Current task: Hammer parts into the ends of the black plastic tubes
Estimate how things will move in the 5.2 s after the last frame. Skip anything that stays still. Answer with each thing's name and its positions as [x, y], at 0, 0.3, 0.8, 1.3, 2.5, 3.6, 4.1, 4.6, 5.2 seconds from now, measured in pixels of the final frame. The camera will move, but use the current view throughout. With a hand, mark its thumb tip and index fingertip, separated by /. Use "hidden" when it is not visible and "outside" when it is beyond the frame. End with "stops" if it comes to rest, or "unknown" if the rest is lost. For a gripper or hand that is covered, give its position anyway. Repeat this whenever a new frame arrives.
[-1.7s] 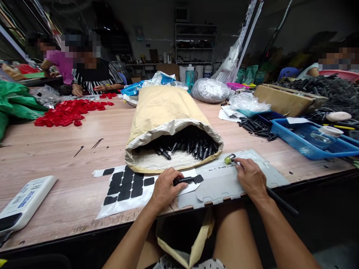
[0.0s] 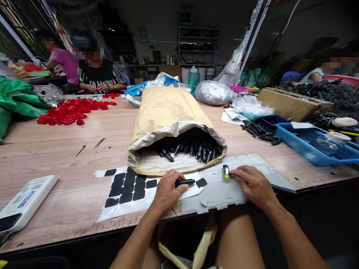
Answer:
black plastic tube: [185, 182] [184, 181] [185, 181] [184, 181] [188, 184] [203, 240] hidden hidden hidden
left hand: [186, 185]/[185, 182] [186, 183]/[187, 181] [185, 183]/[185, 184] [183, 178]/[185, 186] [186, 179]/[186, 186] [199, 243]/[199, 245] unknown
right hand: [238, 176]/[230, 172] [202, 184]/[200, 178] [190, 183]/[194, 187] [215, 175]/[213, 168] [188, 190]/[194, 188] [238, 170]/[237, 173] stops

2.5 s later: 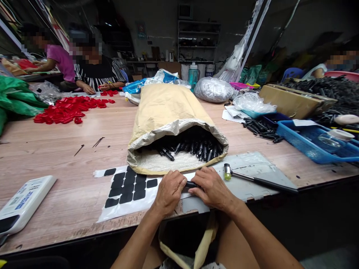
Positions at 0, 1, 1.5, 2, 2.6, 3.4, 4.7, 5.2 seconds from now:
small mallet with yellow tip and black handle: [258, 181] [260, 181] [259, 181] [258, 181] [260, 181] [265, 185] [253, 193] [260, 184]
black plastic tube: [188, 184] [204, 239] hidden hidden hidden hidden hidden hidden
black plastic tube: [168, 155] [168, 155] [168, 155] [168, 155] [169, 155] [185, 183] stops
left hand: [187, 179]/[186, 186] [201, 242]/[200, 244] unknown
right hand: [189, 190]/[195, 187] [239, 169]/[238, 171] [239, 169]/[238, 171] [239, 169]/[238, 171] [239, 168]/[238, 171] [241, 176]/[238, 172] [230, 177]/[225, 170] [207, 181]/[205, 175]

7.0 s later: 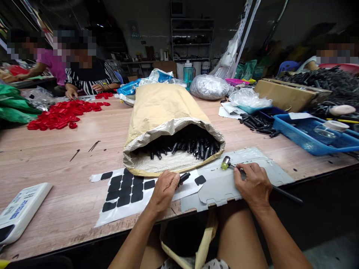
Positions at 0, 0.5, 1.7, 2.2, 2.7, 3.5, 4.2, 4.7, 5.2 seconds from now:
small mallet with yellow tip and black handle: [259, 181] [263, 189] [225, 198] [227, 194] [229, 197] [255, 177] stops
left hand: [180, 174]/[178, 189] [184, 177]/[185, 180] [183, 180]/[186, 182] [182, 178]/[186, 183] [182, 181]/[187, 182] [182, 188]/[184, 183] unknown
right hand: [238, 169]/[238, 167] [241, 172]/[241, 171] [209, 182]/[202, 172] [213, 177]/[204, 165] [215, 183]/[204, 169] [236, 169]/[234, 166] stops

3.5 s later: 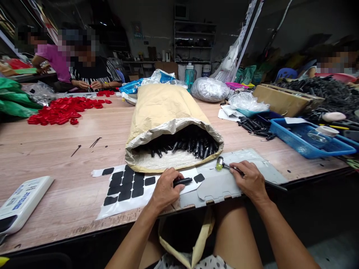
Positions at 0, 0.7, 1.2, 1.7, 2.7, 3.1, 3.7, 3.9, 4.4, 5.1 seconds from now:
small mallet with yellow tip and black handle: [250, 176] [250, 176] [251, 176] [251, 176] [242, 190] [221, 197] [224, 195] [223, 197] [251, 173] [251, 170]
black plastic tube: [159, 152] [159, 152] [159, 152] [161, 150] [183, 179] stops
right hand: [233, 169]/[231, 166] [232, 169]/[231, 165] [233, 169]/[232, 166] [232, 169]/[231, 166] [224, 173]/[219, 168] [205, 182]/[197, 172] [206, 182]/[197, 171] [207, 182]/[199, 173] [233, 169]/[229, 166] [232, 167]/[230, 162]

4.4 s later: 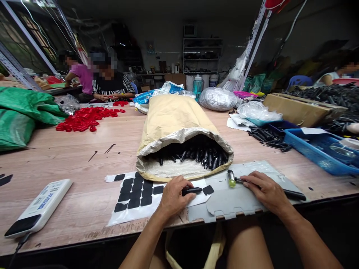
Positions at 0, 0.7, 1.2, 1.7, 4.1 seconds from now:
left hand: [193, 194]/[193, 189] [192, 194]/[192, 190] [196, 191]/[192, 188] [196, 189]/[193, 189] [245, 225]/[248, 236]

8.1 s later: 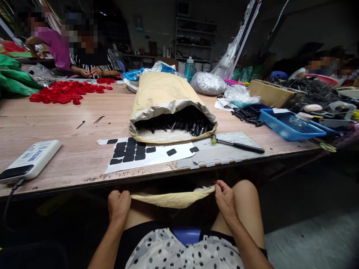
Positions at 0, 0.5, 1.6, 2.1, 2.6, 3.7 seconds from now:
yellow woven sack with rolled rim: [174, 197] [178, 197] [186, 204] [181, 200] [186, 201] [192, 200]
left hand: [127, 194]/[127, 197] [141, 193]/[134, 200] [154, 220]/[176, 193] [173, 217]/[180, 215] [173, 224]/[180, 224] [182, 222]/[193, 200]

